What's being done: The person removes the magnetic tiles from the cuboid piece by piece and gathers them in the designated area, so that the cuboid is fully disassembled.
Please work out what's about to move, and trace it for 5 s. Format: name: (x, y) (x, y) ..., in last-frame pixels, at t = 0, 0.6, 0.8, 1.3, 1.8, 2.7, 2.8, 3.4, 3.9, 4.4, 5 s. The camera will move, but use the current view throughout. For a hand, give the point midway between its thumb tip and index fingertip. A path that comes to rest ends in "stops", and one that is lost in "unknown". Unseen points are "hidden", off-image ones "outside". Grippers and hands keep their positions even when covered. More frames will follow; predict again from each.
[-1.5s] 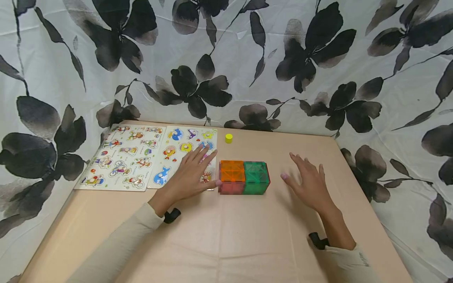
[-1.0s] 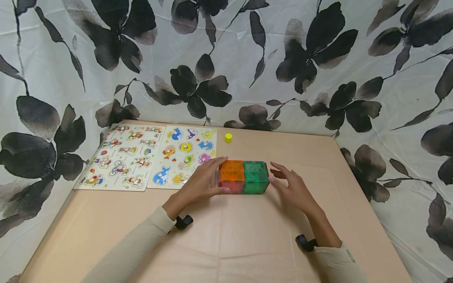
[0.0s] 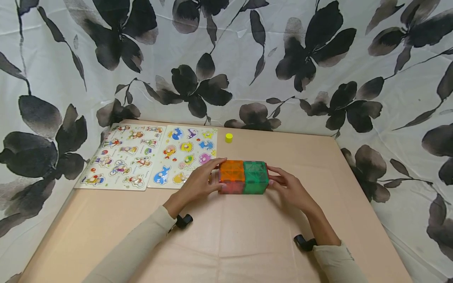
red square magnetic tile: hidden hidden (269, 176) (272, 177) (278, 164) (271, 143) (270, 143) (267, 146) stops
right hand: (267, 175) (268, 174) (270, 175) (276, 178) (286, 166) (279, 143) (279, 143) (276, 146) (274, 152) (269, 171) (264, 174)

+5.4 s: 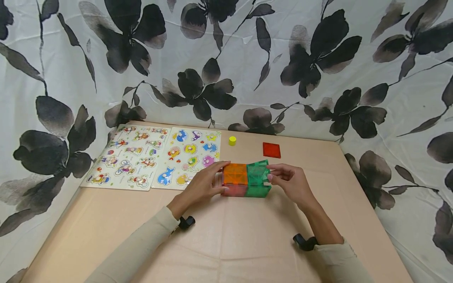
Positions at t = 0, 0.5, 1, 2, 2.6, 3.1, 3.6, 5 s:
green square magnetic tile: (258, 173) (267, 165) (283, 155) (294, 142) (297, 146) (296, 151) stops
right hand: (268, 172) (280, 165) (296, 156) (306, 144) (307, 148) (307, 152) (308, 155) (280, 172)

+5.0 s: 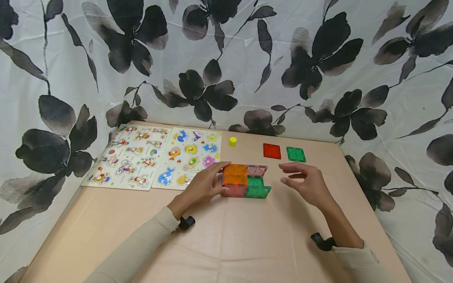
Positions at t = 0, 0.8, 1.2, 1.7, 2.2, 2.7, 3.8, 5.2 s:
green square magnetic tile: (258, 192) (258, 193) (257, 194) (264, 193) (279, 180) (296, 165) (317, 151) (316, 157)
right hand: (280, 173) (264, 193) (265, 196) (274, 191) (292, 177) (311, 163) (329, 154) (312, 156)

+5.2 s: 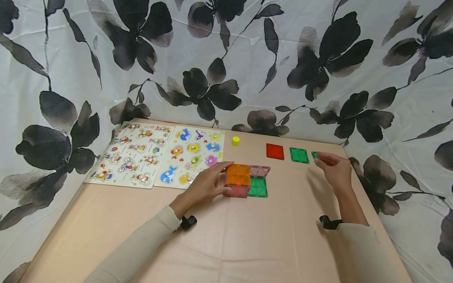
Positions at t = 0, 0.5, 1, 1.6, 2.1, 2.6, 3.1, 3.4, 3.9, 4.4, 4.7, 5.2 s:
pink square magnetic tile: (260, 171) (260, 171) (260, 171) (262, 167) (270, 163) (278, 163) stops
right hand: (317, 156) (273, 170) (264, 168) (270, 164) (280, 163) (289, 167) (292, 169) (292, 170) (289, 171) (264, 182) (258, 185) (261, 187)

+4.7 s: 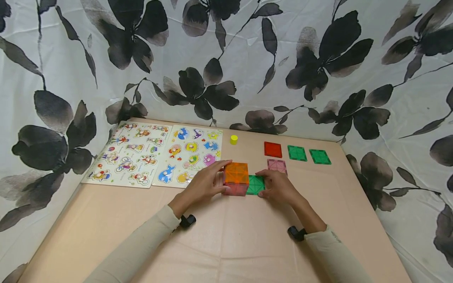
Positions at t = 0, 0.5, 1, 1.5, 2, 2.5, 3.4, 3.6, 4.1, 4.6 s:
green square magnetic tile: (256, 185) (257, 187) (259, 191) (272, 182) (290, 170) (305, 165) (305, 171) stops
right hand: (256, 185) (258, 187) (267, 189) (282, 182) (301, 173) (317, 168) (316, 172) (313, 169) (279, 171) (246, 179)

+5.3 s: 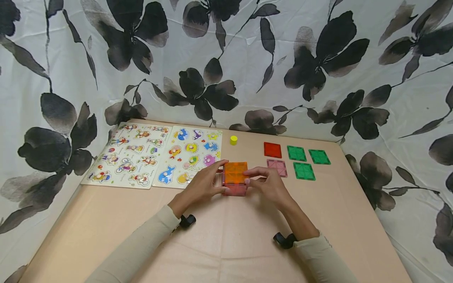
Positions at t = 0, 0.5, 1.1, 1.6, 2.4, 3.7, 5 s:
orange square magnetic tile: (236, 172) (237, 169) (258, 163) (280, 161) (320, 158) (330, 175) (330, 174)
right hand: (244, 179) (246, 173) (267, 167) (291, 165) (331, 163) (341, 175) (240, 187)

